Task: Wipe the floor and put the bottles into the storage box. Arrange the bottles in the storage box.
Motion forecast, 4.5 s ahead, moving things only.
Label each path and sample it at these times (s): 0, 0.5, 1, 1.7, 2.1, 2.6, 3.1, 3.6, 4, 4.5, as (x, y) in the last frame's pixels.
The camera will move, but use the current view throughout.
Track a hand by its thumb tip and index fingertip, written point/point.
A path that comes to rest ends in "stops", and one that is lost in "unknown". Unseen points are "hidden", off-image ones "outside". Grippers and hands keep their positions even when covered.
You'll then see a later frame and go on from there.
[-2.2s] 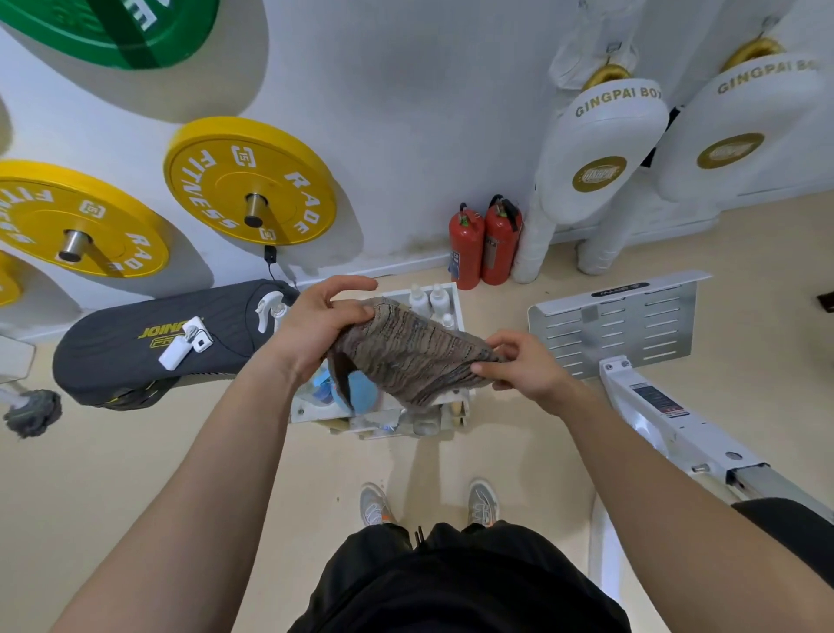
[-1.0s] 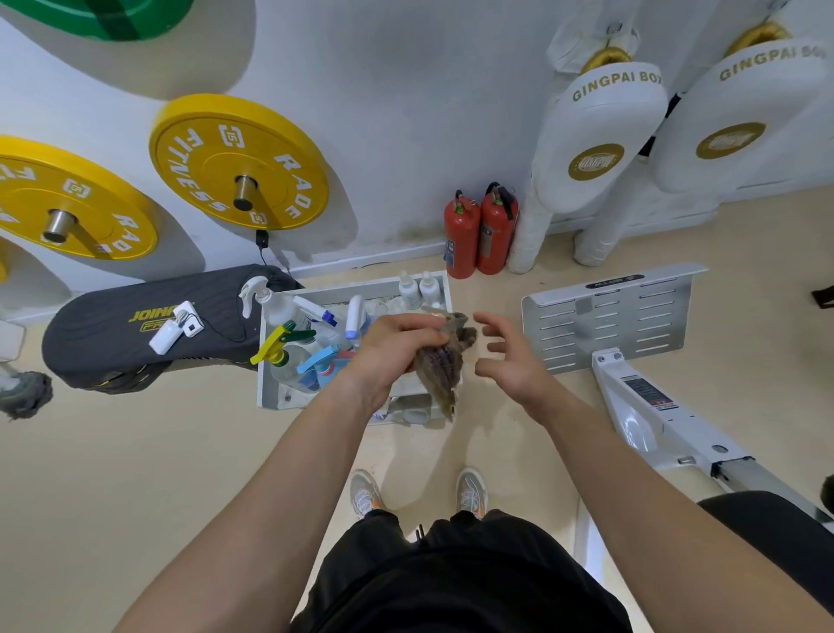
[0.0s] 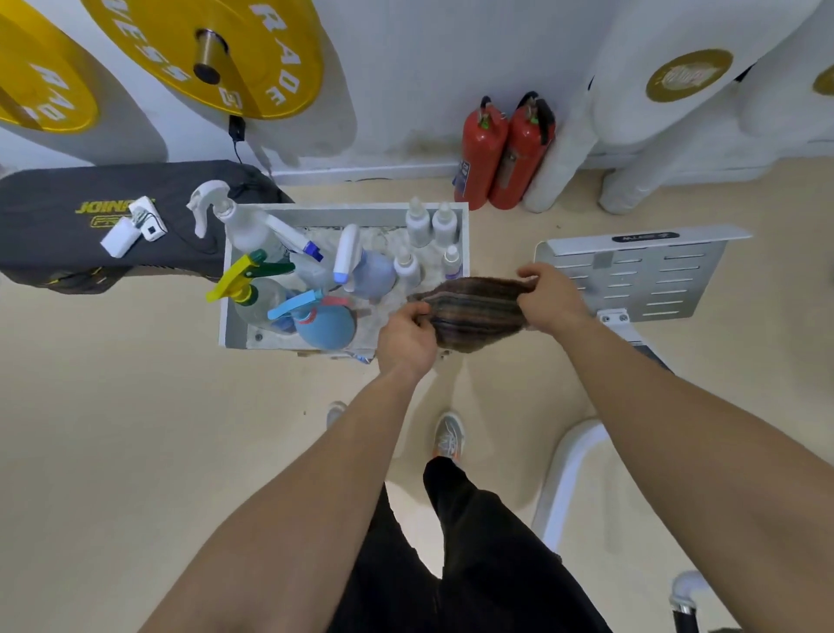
striped brown cloth: (474, 311) (429, 326) (385, 303) stops
clear spray bottle with white trigger: (240, 224) (240, 224) (240, 224) (218, 226) (206, 227) (211, 226) (213, 219) (214, 210) (217, 203) (213, 212)
white spray bottle with dark blue nozzle: (306, 257) (306, 257) (306, 257) (286, 248) (276, 237) (274, 225) (278, 225) (271, 226) stops
left hand: (421, 323)/(432, 308) (374, 351)/(381, 359) (161, 294)/(167, 298) (199, 206)/(207, 220) (183, 201)/(195, 215) (183, 191)/(203, 184) (208, 204)/(211, 172) (196, 190)/(188, 150) (197, 178)/(213, 196) (192, 189)/(205, 208)
right hand: (524, 302)/(515, 275) (437, 306)/(431, 301) (251, 196)/(234, 179) (276, 238)/(293, 237) (277, 211)/(260, 213) (293, 204)/(277, 147) (260, 190)/(279, 194) (259, 194)/(272, 202) (255, 191)/(270, 207) (269, 184)/(271, 192)

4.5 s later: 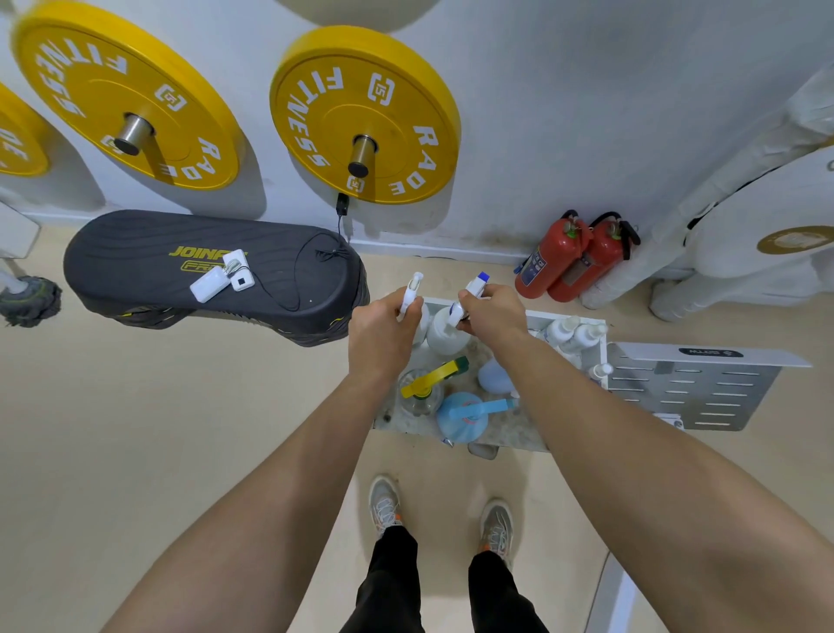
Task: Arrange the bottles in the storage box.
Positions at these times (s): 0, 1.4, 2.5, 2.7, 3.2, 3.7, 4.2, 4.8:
clear spray bottle with yellow and green trigger: (422, 389) (422, 389) (401, 371) (405, 364) (408, 359) (408, 358) (408, 357) (397, 366)
blue spray bottle: (464, 416) (464, 416) (442, 379) (441, 378) (441, 377) (440, 377) (440, 375) (456, 372)
left hand: (412, 295)/(410, 309) (433, 299)/(420, 302) (402, 371)/(399, 391) (407, 365)/(403, 384) (409, 357)/(404, 372) (408, 353)/(402, 370) (411, 353)/(401, 364) (458, 397)/(449, 401)
right hand: (459, 292)/(462, 299) (460, 285)/(473, 304) (452, 374)/(460, 370) (446, 364)/(450, 354) (441, 374)/(442, 348) (445, 372)/(445, 345) (443, 371)/(439, 336) (518, 363)/(545, 354)

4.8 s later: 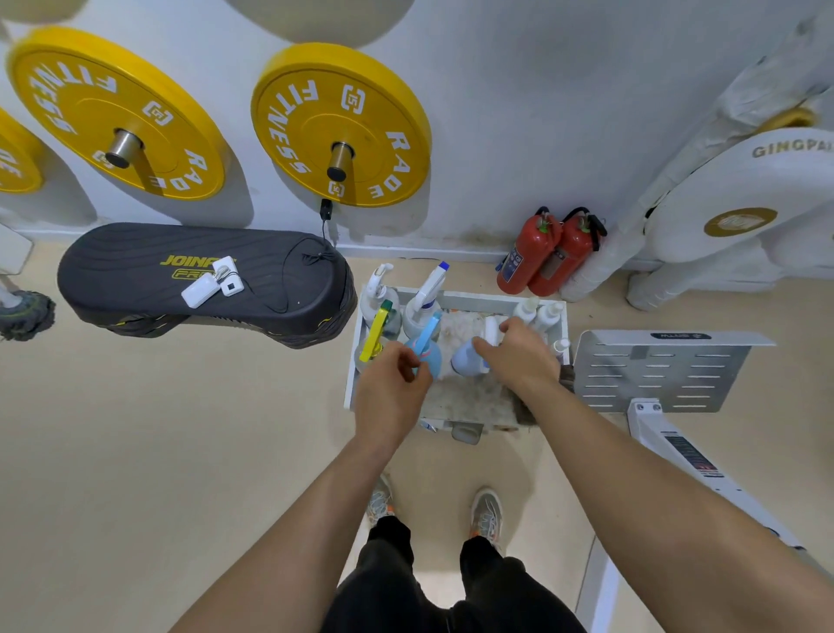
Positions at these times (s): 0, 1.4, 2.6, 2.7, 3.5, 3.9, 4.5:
lavender spray bottle with white trigger: (473, 355) (468, 318) (467, 316) (469, 320) (477, 316) stops
left hand: (423, 367)/(413, 369) (437, 321)/(445, 311) (425, 317)/(433, 295) (426, 320)/(431, 295) (528, 315)/(531, 286) (531, 308)/(530, 300) (540, 314)/(518, 290)
right hand: (479, 338)/(504, 330) (467, 296)/(469, 318) (485, 280)/(483, 306) (496, 288)/(495, 300) (580, 324)/(580, 303) (563, 313)/(556, 306) (588, 330)/(583, 307)

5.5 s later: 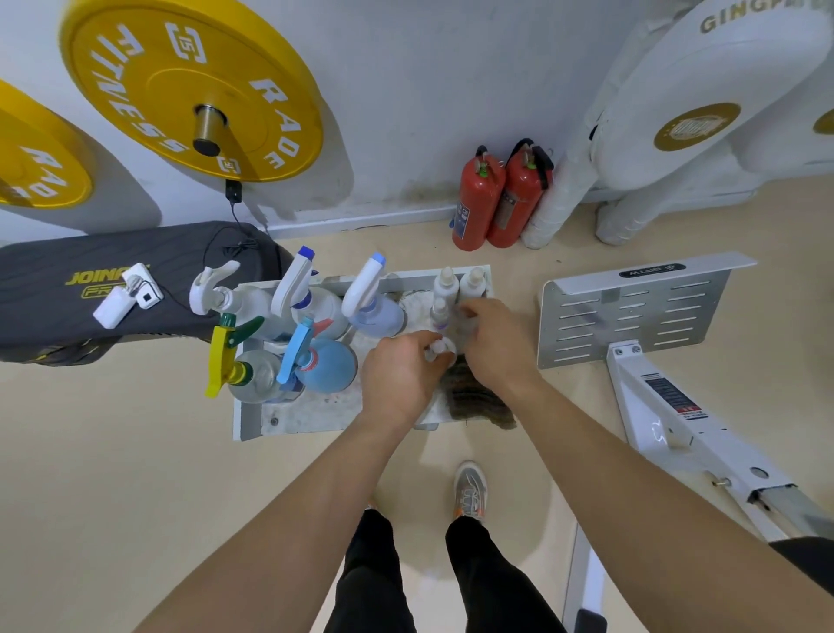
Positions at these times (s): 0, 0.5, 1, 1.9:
small white bottle: (440, 347) (438, 320) (440, 314) (448, 312)
small white bottle with purple label: (463, 324) (476, 316) (475, 307) (474, 307)
left hand: (446, 349)/(442, 346) (444, 340)/(428, 332) (461, 317)/(441, 291) (462, 316)/(439, 294)
right hand: (472, 329)/(457, 310) (479, 319)/(480, 314) (476, 314)/(481, 299) (479, 319)/(483, 300)

